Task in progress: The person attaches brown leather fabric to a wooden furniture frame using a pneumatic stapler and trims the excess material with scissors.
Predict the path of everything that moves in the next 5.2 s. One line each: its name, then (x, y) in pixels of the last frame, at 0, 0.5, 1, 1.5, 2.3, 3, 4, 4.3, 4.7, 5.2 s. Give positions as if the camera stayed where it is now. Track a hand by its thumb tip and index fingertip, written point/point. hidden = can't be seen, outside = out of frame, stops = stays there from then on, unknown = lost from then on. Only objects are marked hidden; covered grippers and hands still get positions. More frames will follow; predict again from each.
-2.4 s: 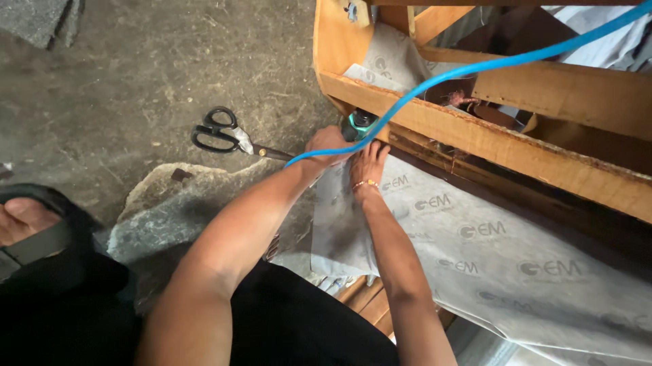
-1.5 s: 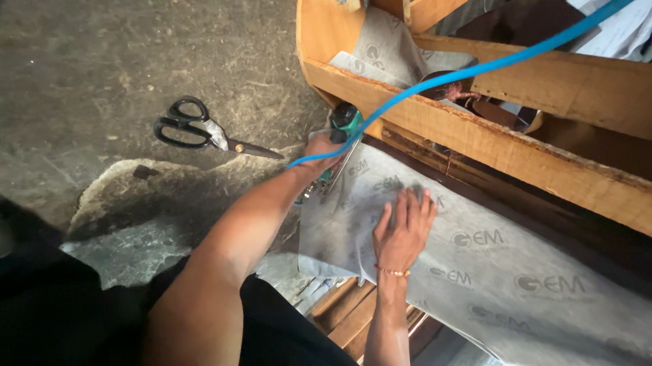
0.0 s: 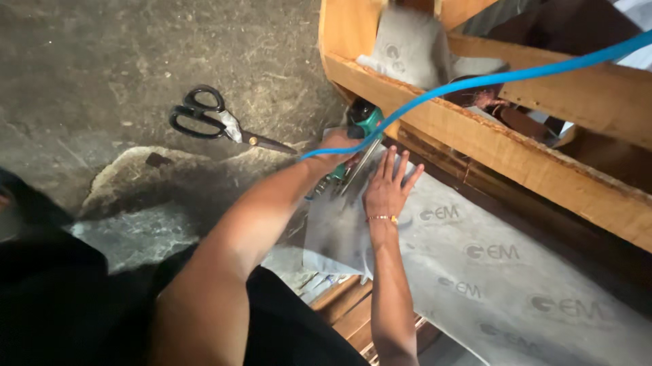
teal pneumatic stapler: (357, 140) (360, 145) (365, 148) (367, 153) (373, 158) (377, 163) (389, 163) (392, 169) (393, 165) (386, 156)
blue air hose: (458, 85) (459, 91) (465, 92) (462, 98) (472, 99) (476, 99) (486, 93) (492, 103) (488, 98) (482, 96)
left hand: (373, 135)/(362, 151) (373, 145)/(366, 157) (379, 146)/(370, 160) (383, 146)/(372, 160) (387, 155)/(378, 167) (393, 158)/(384, 170) (399, 164)/(391, 177) (402, 170)/(395, 181) (401, 172)/(396, 182) (400, 161)/(392, 169)
right hand: (371, 173)/(387, 151) (377, 175)/(388, 152) (378, 180)/(394, 157) (381, 174)/(396, 153) (385, 182)/(399, 160) (390, 186)/(402, 165) (393, 186)/(408, 167) (397, 194)/(409, 174) (398, 195)/(411, 176) (397, 201)/(408, 180)

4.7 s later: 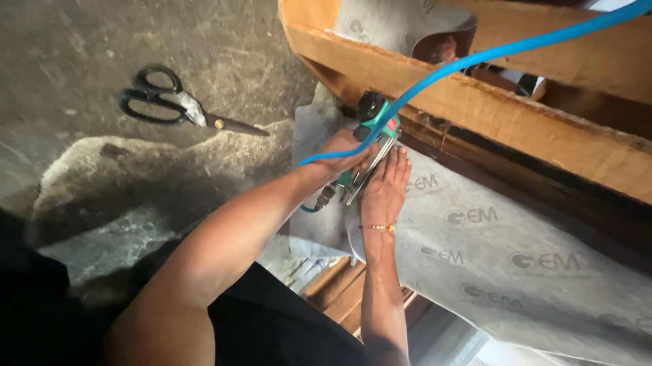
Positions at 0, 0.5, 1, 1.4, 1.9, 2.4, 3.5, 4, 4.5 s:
teal pneumatic stapler: (369, 142) (361, 133) (348, 121) (361, 171) (213, 22) (203, 90) hidden hidden hidden
blue air hose: (458, 65) (452, 63) (448, 50) (404, 1) outside hidden hidden hidden hidden
grey GEM-printed lining fabric: (452, 236) (452, 239) (445, 242) (478, 270) (481, 272) outside stops
left hand: (377, 148)/(373, 160) (375, 137)/(368, 146) (363, 130)/(351, 143) (342, 164)/(345, 154) outside (135, 105)/(191, 92) unknown
right hand: (376, 172)/(387, 152) (375, 178)/(384, 156) (393, 158)/(402, 145) (359, 191)/(376, 168) (292, 208)/(298, 190) (354, 280)/(360, 255) unknown

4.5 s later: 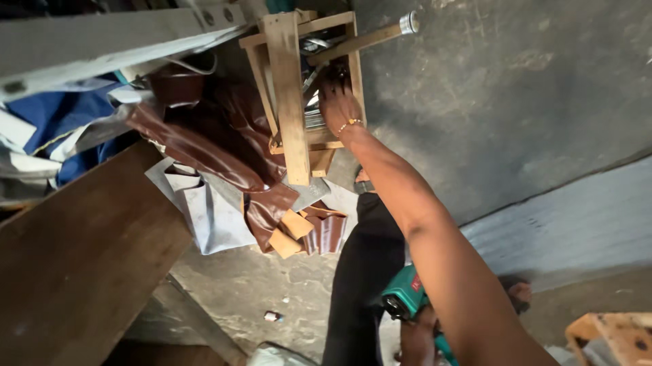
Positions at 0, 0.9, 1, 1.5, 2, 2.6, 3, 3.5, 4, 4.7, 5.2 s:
teal pneumatic stapler: (412, 297) (395, 299) (391, 295) (390, 297) (403, 315) outside outside outside outside outside outside
blue air hose: (453, 358) hidden hidden hidden outside outside hidden outside outside outside outside
strip of staples: hidden hidden hidden hidden (464, 202) outside outside outside outside hidden hidden
left hand: (430, 301)/(426, 291) (417, 300)/(422, 299) (415, 299)/(419, 295) (412, 302)/(416, 287) (395, 316)/(415, 296) outside outside outside outside outside outside
right hand: (323, 100)/(319, 89) (328, 103)/(329, 94) (327, 105)/(329, 98) (318, 121)/(311, 115) (456, 213)/(453, 192) outside outside outside outside outside outside

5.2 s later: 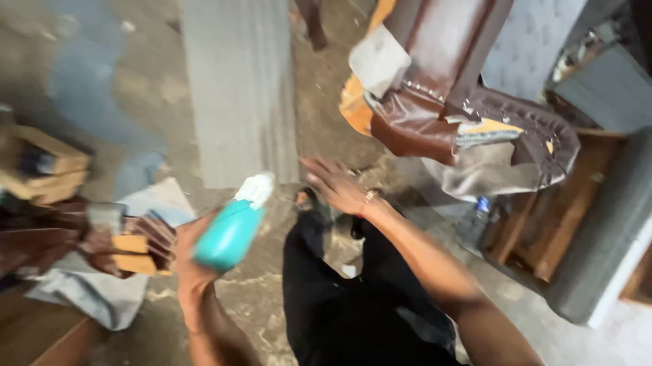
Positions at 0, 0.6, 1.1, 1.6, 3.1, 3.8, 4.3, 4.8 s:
teal pneumatic stapler: (232, 229) (390, 165) (401, 151) (404, 146) (406, 145) (411, 148) stops
blue air hose: (87, 91) (326, 121) (391, 113) (405, 105) (412, 103) stops
grey GEM-printed lining fabric: (474, 183) (493, 174) (476, 156) (483, 154) (494, 153) stops
left hand: (262, 224)/(240, 193) (389, 173)/(387, 166) (402, 145)/(400, 142) (406, 142)/(407, 147) (409, 143)/(409, 149) stops
right hand: (313, 183)/(308, 163) (410, 164)/(418, 151) (427, 151)/(423, 137) (431, 148)/(427, 139) (449, 151)/(453, 143) stops

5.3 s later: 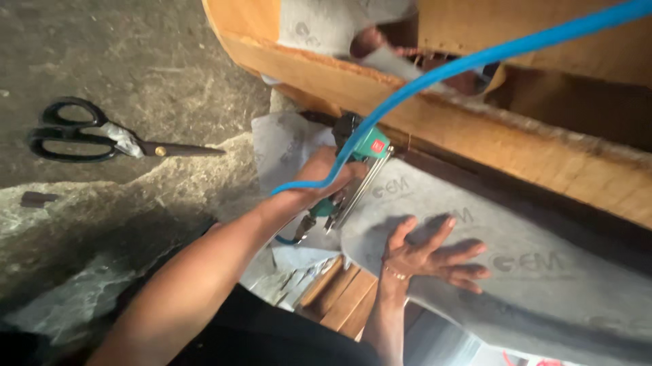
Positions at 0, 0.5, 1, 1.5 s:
blue air hose: (438, 75) (444, 73) (442, 74) (451, 52)

